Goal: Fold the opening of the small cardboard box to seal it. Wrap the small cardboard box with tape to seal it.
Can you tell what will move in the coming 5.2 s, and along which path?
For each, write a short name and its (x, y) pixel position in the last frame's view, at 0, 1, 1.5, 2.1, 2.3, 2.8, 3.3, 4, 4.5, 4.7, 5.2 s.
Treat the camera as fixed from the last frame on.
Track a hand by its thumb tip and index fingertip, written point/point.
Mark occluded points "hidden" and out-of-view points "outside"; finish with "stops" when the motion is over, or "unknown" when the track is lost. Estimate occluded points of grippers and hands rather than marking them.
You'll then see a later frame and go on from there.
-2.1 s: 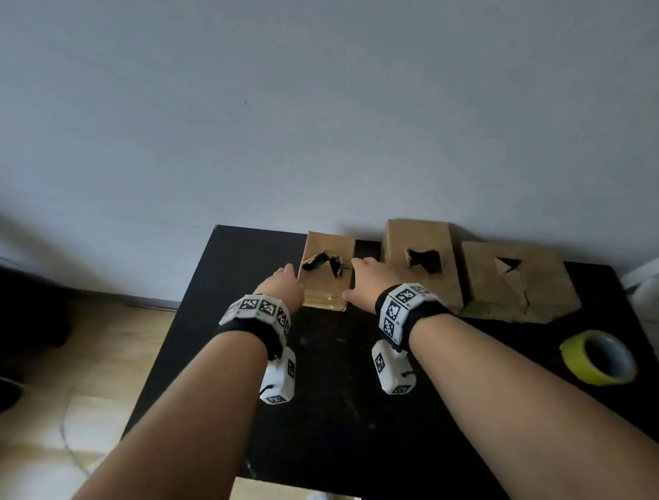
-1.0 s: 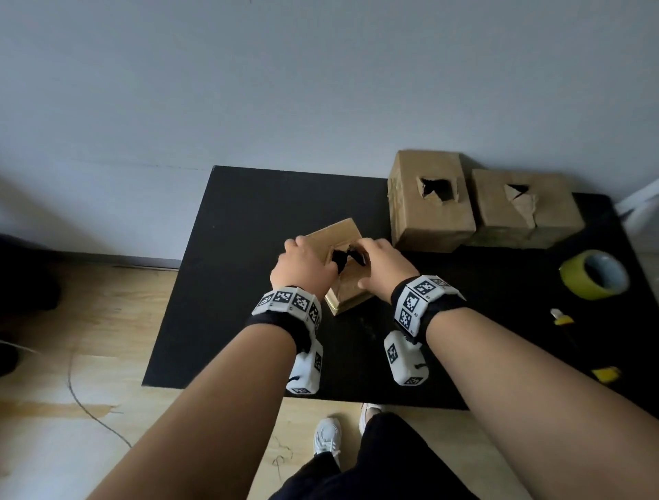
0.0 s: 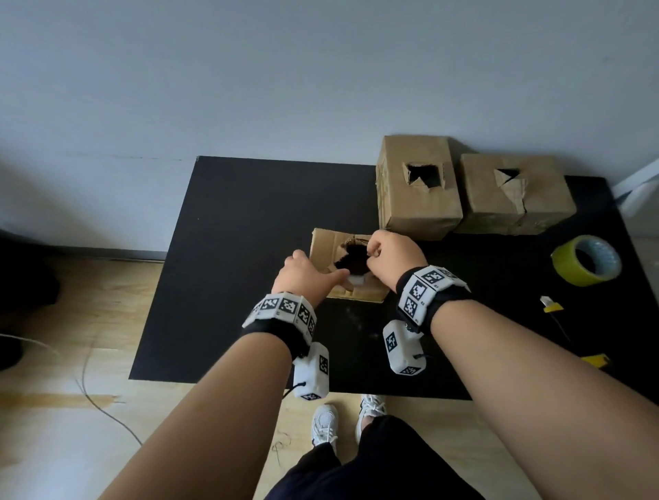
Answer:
small cardboard box: (348, 266) (352, 268) (351, 268) (349, 267) (350, 267) (354, 277) (361, 272) stops
left hand: (346, 272)/(304, 259) (341, 266)/(336, 256) (342, 261)/(333, 257) (348, 269)/(346, 247) (350, 271)/(353, 248) (345, 274)/(301, 247) (353, 265)/(324, 247) (358, 256)/(344, 218) (506, 258)/(509, 220) (543, 266)/(540, 233) (538, 274)/(531, 245)
right hand: (374, 257)/(369, 251) (366, 267)/(361, 262) (361, 273)/(367, 250) (361, 268)/(361, 253) (360, 270)/(359, 252) (383, 260)/(384, 257) (377, 269)/(390, 283) (410, 267)/(418, 253) (558, 279)/(562, 266) (596, 282)/(596, 272) (596, 282)/(589, 278)

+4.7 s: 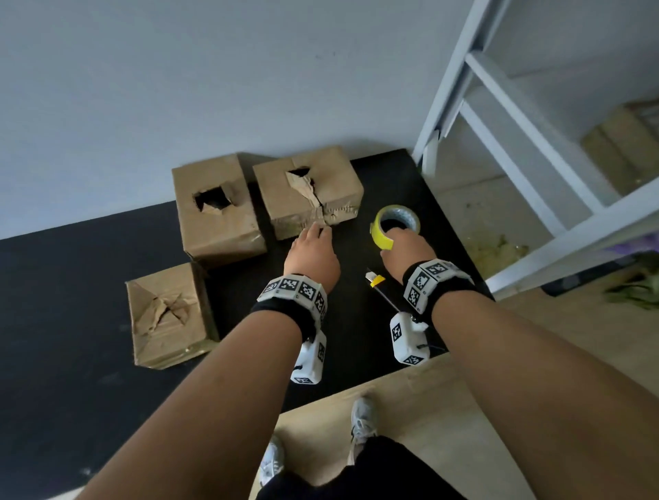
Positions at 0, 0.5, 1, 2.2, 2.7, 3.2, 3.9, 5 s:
small cardboard box: (171, 314) (171, 314) (171, 314) (209, 309) (239, 302) stops
yellow tape roll: (395, 227) (396, 231) (352, 233) (230, 297) (247, 274) (228, 294) (236, 326) (256, 320)
left hand: (331, 253)/(325, 222) (344, 258)/(337, 232) (305, 254)/(300, 237) (161, 354)/(163, 355) (183, 302)/(195, 306) (179, 288)/(188, 288) (135, 285)/(150, 286) (195, 320)/(201, 329)
right hand: (385, 250)/(389, 240) (397, 247)/(396, 244) (358, 242)/(357, 236) (218, 297)/(230, 291) (255, 279)/(247, 268) (231, 298)/(225, 288) (196, 299)/(233, 314) (211, 313)/(241, 318)

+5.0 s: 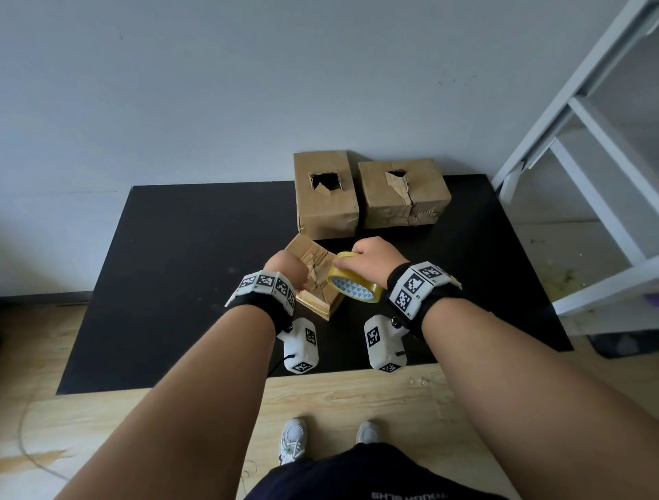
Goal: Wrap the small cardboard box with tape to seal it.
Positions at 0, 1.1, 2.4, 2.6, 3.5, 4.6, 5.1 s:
yellow tape roll: (355, 279) (373, 290) (368, 299) (365, 295) (361, 301) stops
left hand: (302, 270)/(305, 279) (309, 262)/(312, 264) (268, 238)/(272, 239) (268, 243)/(272, 245) (286, 250)/(292, 252) (316, 283)/(314, 257) (326, 288)/(330, 261)
right hand: (331, 260)/(352, 270) (349, 273)/(366, 283) (349, 272)/(369, 283) (345, 273)/(367, 281) (344, 280)/(364, 288) stops

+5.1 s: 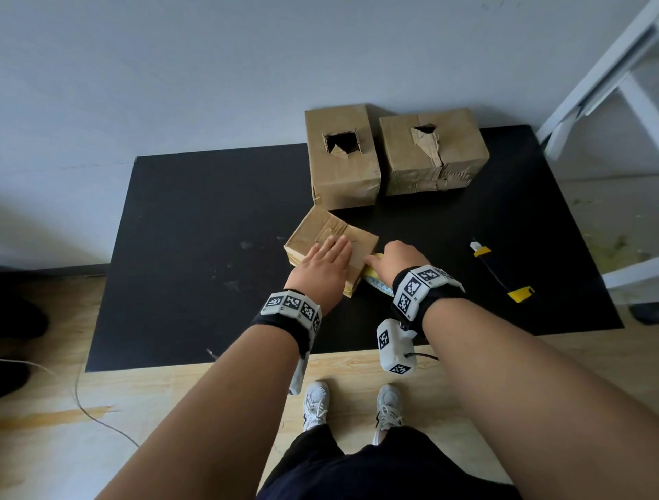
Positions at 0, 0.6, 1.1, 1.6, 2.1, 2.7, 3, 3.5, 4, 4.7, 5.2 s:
small cardboard box: (331, 248) (331, 251) (323, 249) (309, 250) (304, 249) (304, 249) (304, 249) (304, 249) (304, 249) (308, 250) (310, 249)
yellow tape roll: (382, 275) (381, 274) (381, 270) (384, 258) stops
yellow and black utility knife: (500, 272) (500, 272) (500, 272) (500, 272) (500, 272) (500, 272) (500, 272) (495, 269) (454, 250) (368, 281) (361, 289)
left hand: (346, 265)/(348, 235) (340, 267)/(322, 233) (335, 267)/(335, 239) (327, 264)/(321, 238) (352, 247)/(329, 217) (355, 236)/(335, 211) (409, 228)/(401, 198) (430, 235)/(423, 212) (368, 231)/(369, 209) (318, 287)/(340, 247) (319, 285)/(341, 246)
right hand: (367, 257)/(385, 264) (368, 255)/(385, 261) (366, 251)/(382, 259) (370, 243)/(382, 252) (386, 232)/(389, 228) (419, 245)/(425, 237) (465, 261)/(473, 245) (490, 279)/(495, 254) (447, 248)/(451, 243) (366, 282)/(363, 245) (357, 286)/(357, 250)

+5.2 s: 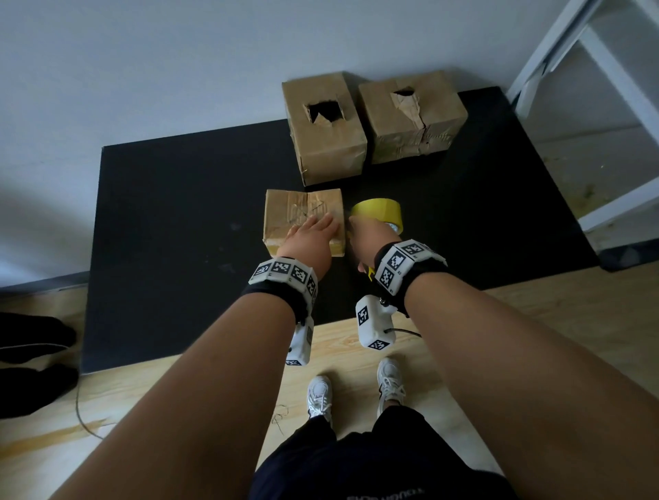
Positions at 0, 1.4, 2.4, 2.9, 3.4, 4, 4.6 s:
small cardboard box: (304, 222) (305, 219) (303, 219) (308, 223) (301, 226) (335, 224) (335, 224)
yellow tape roll: (377, 216) (377, 216) (386, 208) (383, 210) (375, 196) (370, 188) (368, 182)
yellow and black utility knife: (361, 253) (429, 255) (429, 255) hidden hidden hidden hidden
left hand: (318, 255)/(335, 214) (348, 224)/(334, 213) (349, 217)/(334, 198) (315, 234)/(317, 204) (310, 239)/(298, 215) (335, 190)/(330, 168) (345, 181)/(355, 160)
right hand: (356, 252)/(351, 218) (390, 187)/(389, 187) (382, 217)/(377, 198) (380, 218)/(381, 203) (384, 195)/(379, 190) (385, 185)/(377, 183) (383, 187)/(374, 178)

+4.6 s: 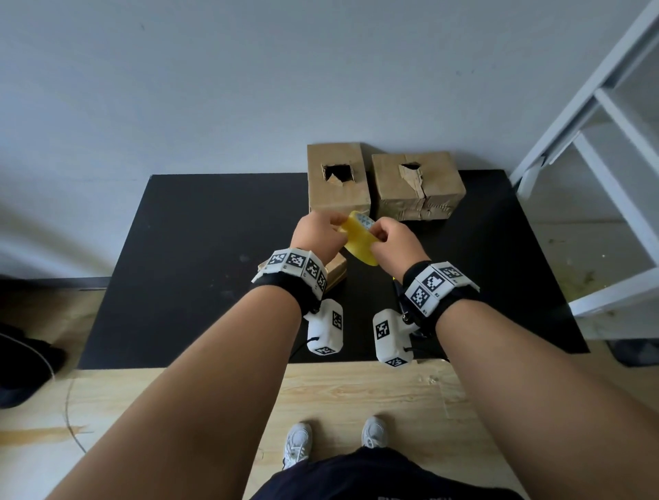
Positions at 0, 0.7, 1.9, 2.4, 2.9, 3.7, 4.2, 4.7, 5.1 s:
yellow tape roll: (360, 238) (350, 239) (349, 239) (350, 244) (345, 245) (356, 255) (364, 276) (366, 291) (355, 289)
left hand: (340, 235)/(352, 219) (323, 222)/(329, 216) (319, 232)/(318, 241) (330, 237)/(326, 245) (326, 237)/(322, 230) (334, 237)/(342, 241) (323, 225)/(327, 226) (297, 220)/(302, 226) (280, 224)/(283, 231)
right hand: (372, 245)/(366, 236) (358, 247)/(354, 237) (365, 249)/(351, 237) (368, 260)/(352, 246) (363, 254)/(349, 240) (367, 257)/(364, 248) (357, 242)/(376, 261) (347, 260)/(365, 280) (344, 268)/(358, 280)

